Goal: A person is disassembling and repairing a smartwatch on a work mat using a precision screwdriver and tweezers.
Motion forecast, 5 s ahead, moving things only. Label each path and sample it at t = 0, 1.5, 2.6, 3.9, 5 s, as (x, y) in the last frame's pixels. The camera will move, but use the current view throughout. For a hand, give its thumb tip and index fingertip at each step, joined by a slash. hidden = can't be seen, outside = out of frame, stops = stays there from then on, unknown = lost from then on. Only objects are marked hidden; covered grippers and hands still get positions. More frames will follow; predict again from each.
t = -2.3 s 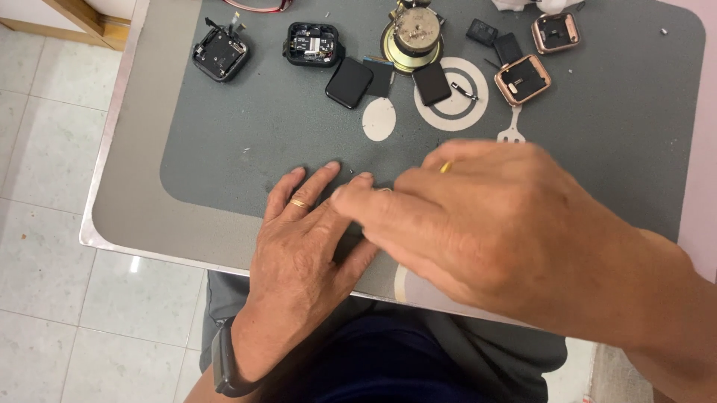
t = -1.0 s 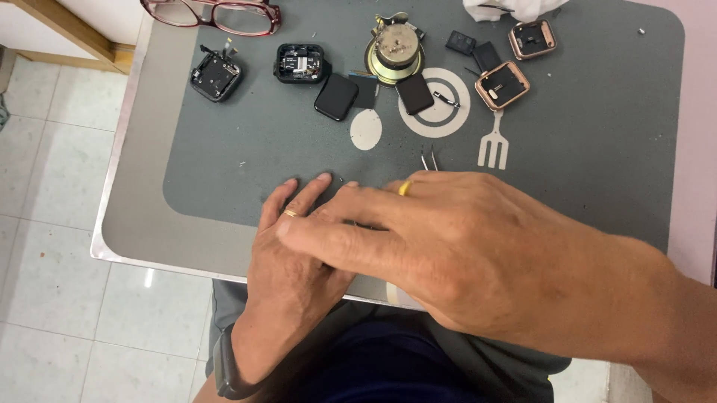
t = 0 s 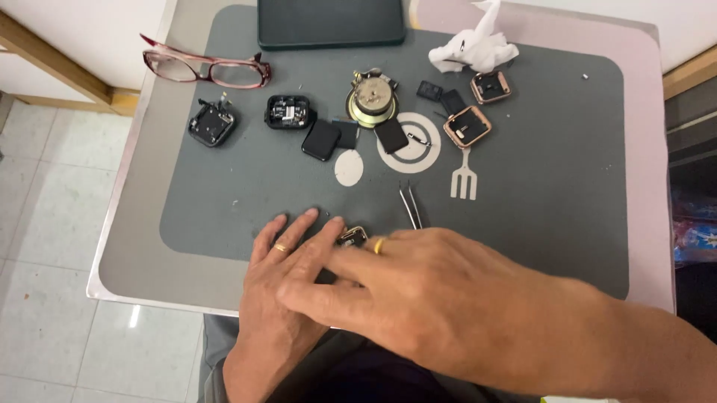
open gold smartwatch case with exposed internals: (352, 237) hidden (351, 240) (346, 257) hidden
left hand: (353, 266)/(340, 226) (345, 261)/(346, 232) (352, 263)/(340, 225) (359, 263)/(325, 212) (349, 262)/(335, 231)
right hand: (361, 277)/(307, 293) (378, 260)/(289, 277) (367, 250)/(401, 296) (347, 264)/(323, 233) (361, 244)/(284, 240)

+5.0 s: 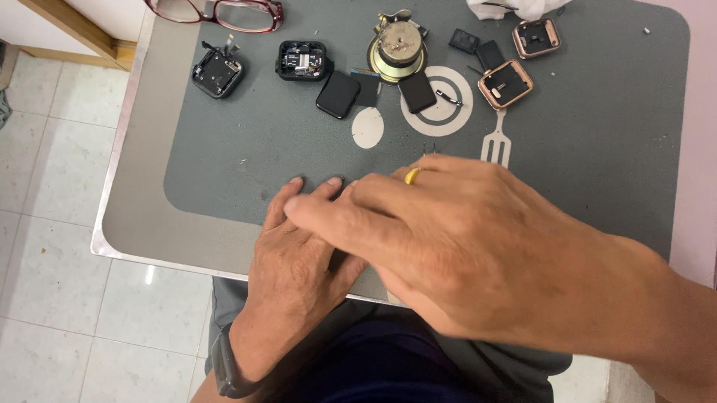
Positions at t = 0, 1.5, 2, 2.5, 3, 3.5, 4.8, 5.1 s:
left hand: (366, 233)/(353, 198) (361, 233)/(360, 192) (370, 233)/(359, 195) (375, 238)/(349, 213) (364, 231)/(357, 189) (358, 235)/(359, 191) (363, 227)/(360, 193) (369, 234)/(349, 192)
right hand: (387, 213)/(300, 204) (407, 230)/(305, 234) (390, 206)/(343, 226) (404, 224)/(322, 225) (400, 212)/(323, 225) (421, 230)/(294, 236) (408, 225)/(295, 237) (407, 216)/(309, 217)

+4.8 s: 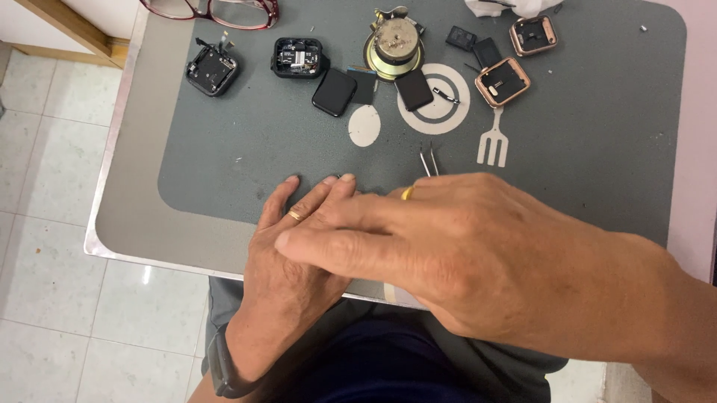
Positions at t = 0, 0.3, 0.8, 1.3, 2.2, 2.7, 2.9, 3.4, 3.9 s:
open gold smartwatch case with exposed internals: hidden hidden (363, 207) hidden hidden hidden hidden (408, 183) (408, 174)
black precision screwdriver: hidden hidden hidden hidden hidden hidden hidden (468, 161) (450, 181)
left hand: (360, 227)/(357, 192) (366, 233)/(346, 191) (366, 234)/(350, 186) (369, 231)/(352, 187) (363, 222)/(365, 196) (354, 232)/(366, 175) (407, 213)/(419, 151) (397, 209)/(427, 139) (403, 192)/(425, 128)
right hand: (404, 224)/(290, 236) (403, 215)/(304, 216) (404, 208)/(434, 262) (413, 225)/(311, 224) (395, 200)/(374, 210) (404, 175)/(360, 158) (448, 171)/(394, 148) (441, 169)/(439, 153) (437, 184)/(433, 167)

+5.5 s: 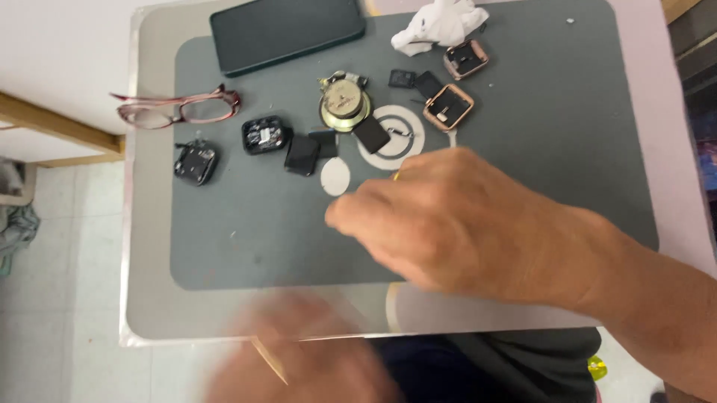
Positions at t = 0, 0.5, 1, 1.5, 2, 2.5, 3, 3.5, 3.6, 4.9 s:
left hand: (263, 266)/(282, 284) (295, 320)/(308, 302) (373, 240)/(356, 196) (375, 241)/(350, 192) (373, 243)/(351, 185) (374, 242)/(349, 188) (373, 240)/(356, 200) (374, 238)/(352, 202) (374, 238)/(354, 197) (374, 238)/(356, 206)
right hand: (382, 203)/(383, 230) (393, 221)/(387, 232) (371, 235)/(397, 247) (370, 232)/(350, 241) (360, 227)/(382, 240) (371, 244)/(340, 251) (359, 231)/(349, 243) (373, 233)/(332, 255) (353, 229)/(340, 233) (359, 226)/(358, 244)

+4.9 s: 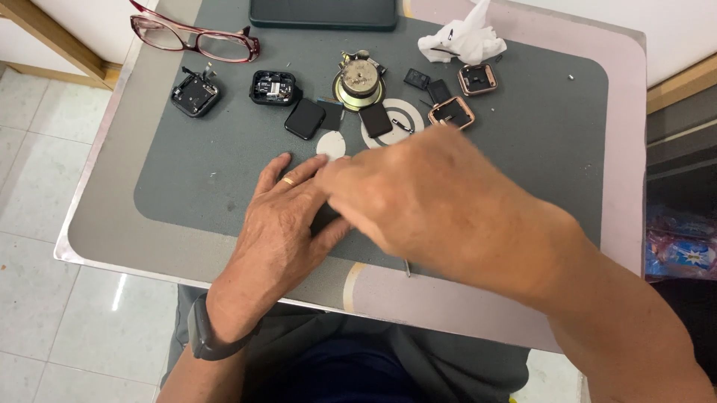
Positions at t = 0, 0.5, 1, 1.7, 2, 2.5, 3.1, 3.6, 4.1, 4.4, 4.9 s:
left hand: (353, 216)/(346, 178) (355, 217)/(346, 173) (353, 214)/(346, 183) (357, 216)/(344, 177) (355, 219)/(346, 169) (357, 217)/(349, 161) (357, 216)/(344, 162) (357, 217)/(349, 173) (354, 215)/(344, 171) (356, 218)/(346, 170) (357, 215)/(344, 191)
right hand: (352, 182)/(346, 201) (372, 192)/(353, 197) (358, 192)/(342, 193) (362, 189)/(342, 201) (360, 187)/(343, 190) (375, 194)/(344, 197) (372, 190)/(330, 196) (353, 183)/(375, 199) (380, 197)/(331, 205) (392, 199)/(351, 205) (370, 177)/(350, 189)

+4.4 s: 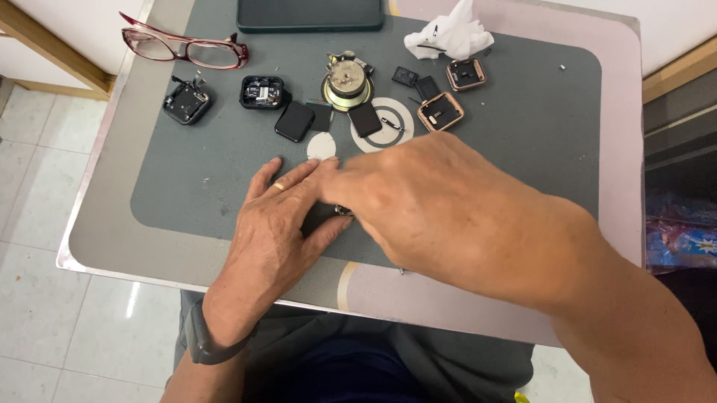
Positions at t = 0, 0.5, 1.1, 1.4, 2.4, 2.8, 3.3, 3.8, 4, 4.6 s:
left hand: (347, 218)/(334, 171) (346, 215)/(333, 192) (347, 217)/(335, 181) (346, 217)/(331, 187) (348, 217)/(335, 173) (347, 215)/(328, 195) (345, 212)/(328, 201) (347, 213)/(337, 193) (343, 214)/(335, 196) (347, 214)/(340, 190)
right hand: (375, 198)/(334, 205) (351, 177)/(332, 189) (379, 186)/(301, 171) (369, 199)/(288, 203) (374, 196)/(308, 192) (385, 198)/(281, 195) (317, 179)/(317, 182) (356, 189)/(282, 178) (321, 172)/(317, 163) (358, 189)/(313, 172)

